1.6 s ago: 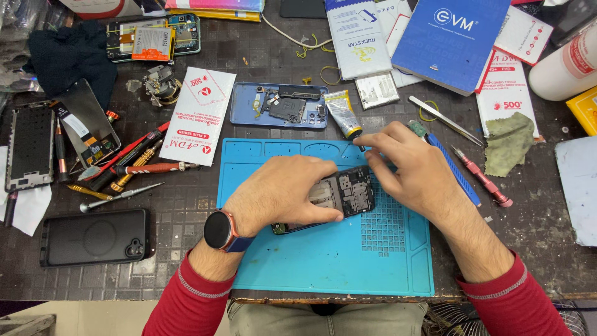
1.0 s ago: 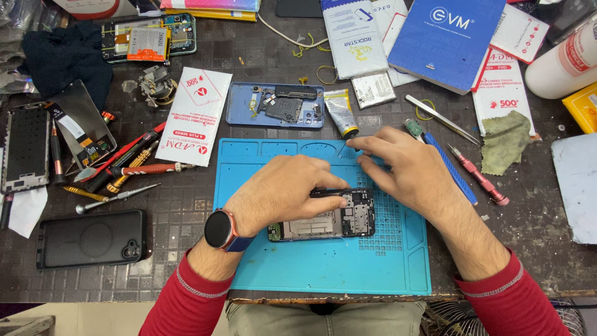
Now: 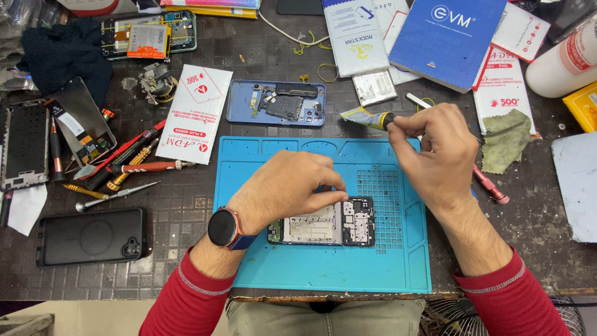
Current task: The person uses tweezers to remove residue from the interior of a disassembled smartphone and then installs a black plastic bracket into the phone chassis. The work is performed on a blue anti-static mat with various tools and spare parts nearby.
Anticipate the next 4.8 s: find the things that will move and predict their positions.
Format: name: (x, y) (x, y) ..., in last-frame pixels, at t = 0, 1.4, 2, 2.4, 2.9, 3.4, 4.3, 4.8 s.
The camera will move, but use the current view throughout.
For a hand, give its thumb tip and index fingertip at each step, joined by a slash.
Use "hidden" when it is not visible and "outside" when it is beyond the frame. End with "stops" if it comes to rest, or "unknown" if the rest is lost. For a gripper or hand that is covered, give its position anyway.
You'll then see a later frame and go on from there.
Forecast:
silver and yellow glue tube: (368, 119) (402, 88) (402, 89) (400, 90) stops
blue phone back cover holding small parts: (276, 103) (279, 102) (279, 102) (279, 102) (278, 103) (277, 101) (294, 106) (294, 106)
left hand: (343, 200)/(340, 194) (269, 115)/(260, 105) (283, 116)/(279, 102) (282, 117)/(275, 102) (270, 110)/(268, 98) (237, 105)/(234, 95) (243, 116)/(232, 120) (249, 128)/(237, 131)
right hand: (394, 123)/(407, 128) (416, 117)/(425, 113) (416, 119)/(425, 113) (415, 120)/(424, 114) (411, 122)/(422, 116) stops

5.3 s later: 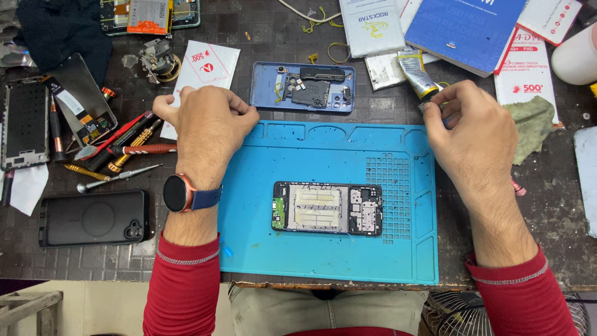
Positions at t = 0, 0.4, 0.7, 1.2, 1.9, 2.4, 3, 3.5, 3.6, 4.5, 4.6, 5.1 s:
left hand: (253, 113)/(243, 119) (255, 114)/(243, 121) (254, 114)/(244, 118) (251, 112)/(243, 117) (251, 108)/(238, 116) (254, 103)/(242, 115) (249, 105)/(240, 110) (266, 117)/(248, 62) (267, 116)/(248, 62) (283, 115)/(274, 90) (288, 117)/(280, 88) (293, 119)/(288, 92)
right hand: (430, 106)/(442, 104) (429, 106)/(441, 105) (428, 107)/(440, 105) (428, 109)/(441, 112) (429, 111)/(440, 113) (425, 110)/(437, 114) (424, 112)/(436, 115) (424, 113)/(435, 114) (424, 112)/(435, 113) (422, 114)/(432, 112) stops

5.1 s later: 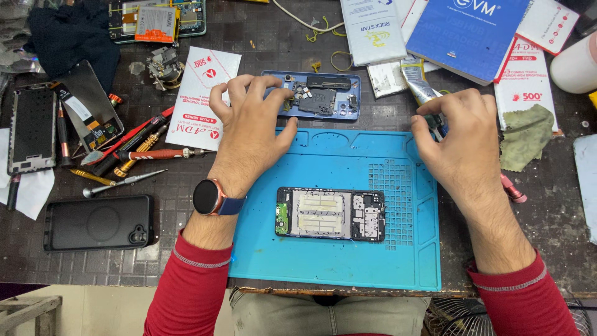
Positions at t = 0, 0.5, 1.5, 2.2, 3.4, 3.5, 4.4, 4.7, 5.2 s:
right hand: (417, 122)/(427, 117) (416, 123)/(426, 119) (414, 124)/(422, 120) (387, 140)/(391, 126) (384, 137)/(386, 122) (380, 130)/(383, 114) (354, 103)/(362, 95) (350, 105)/(357, 99) (356, 93)/(365, 85)

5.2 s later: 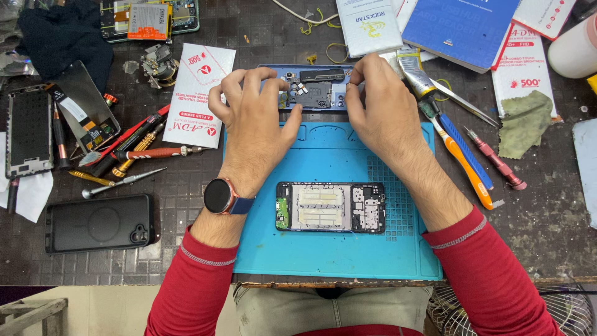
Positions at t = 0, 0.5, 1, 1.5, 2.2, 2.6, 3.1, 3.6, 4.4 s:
small black plastic bracket: (351, 85) (351, 82) (356, 77) (361, 78) (360, 81) (361, 82) (364, 80) (357, 105) (294, 168)
left hand: (297, 109)/(284, 88) (297, 111)/(282, 89) (296, 109)/(283, 88) (296, 110)/(283, 89) (296, 110)/(282, 89) (296, 110)/(281, 89) (295, 108)/(280, 89) (292, 101)/(271, 75) (272, 218)/(257, 203)
right hand: (352, 85)/(361, 77) (354, 82)/(360, 72) (360, 76)/(358, 72) (367, 75)/(368, 69) (365, 80)/(363, 76) (359, 84)/(352, 78) (368, 75)/(361, 68) (362, 104)/(356, 94) (300, 170)/(296, 157)

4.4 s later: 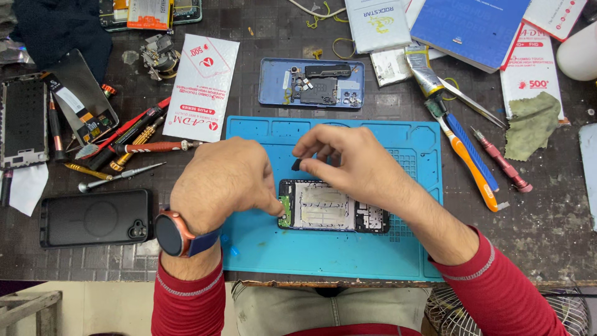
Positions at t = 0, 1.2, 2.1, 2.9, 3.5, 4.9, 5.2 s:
small black plastic bracket: (298, 164) (284, 187) stops
right hand: (305, 166)/(300, 153) (292, 192)/(292, 182) (295, 189)/(295, 178) (288, 187)/(295, 174) (291, 182)/(296, 176) (292, 193)/(295, 187) (291, 192)/(296, 185)

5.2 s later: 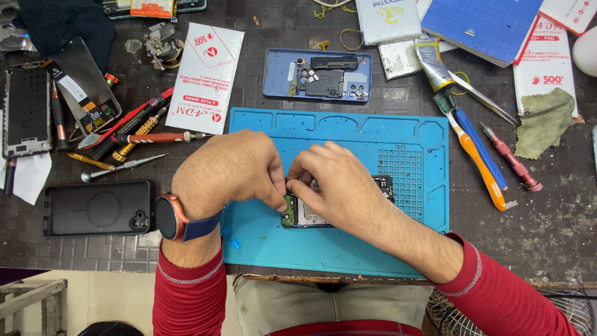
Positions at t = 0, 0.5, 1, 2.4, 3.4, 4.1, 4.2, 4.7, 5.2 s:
disassembled smartphone chassis: (337, 202) (337, 201) (337, 202) (336, 202) (337, 201) (337, 200) (336, 202) (343, 197) (350, 152)
small black plastic bracket: (287, 185) (288, 186) (289, 185) (287, 186) (289, 186) (290, 187) (290, 187) (302, 173) (365, 97)
left hand: (275, 211)/(271, 195) (275, 211)/(272, 193) (276, 210)/(272, 194) (273, 212)/(273, 177) (276, 219)/(271, 182) (280, 218)/(276, 178) (278, 219)/(275, 175) (287, 198)/(283, 167) (326, 118)/(321, 119)
right hand: (294, 187)/(300, 180) (297, 193)/(300, 185) (297, 182)/(301, 176) (296, 187)/(299, 177) (292, 199)/(298, 178) (299, 212)/(300, 174) (313, 233)/(302, 172) (327, 222)/(317, 163) (316, 149)/(364, 100)

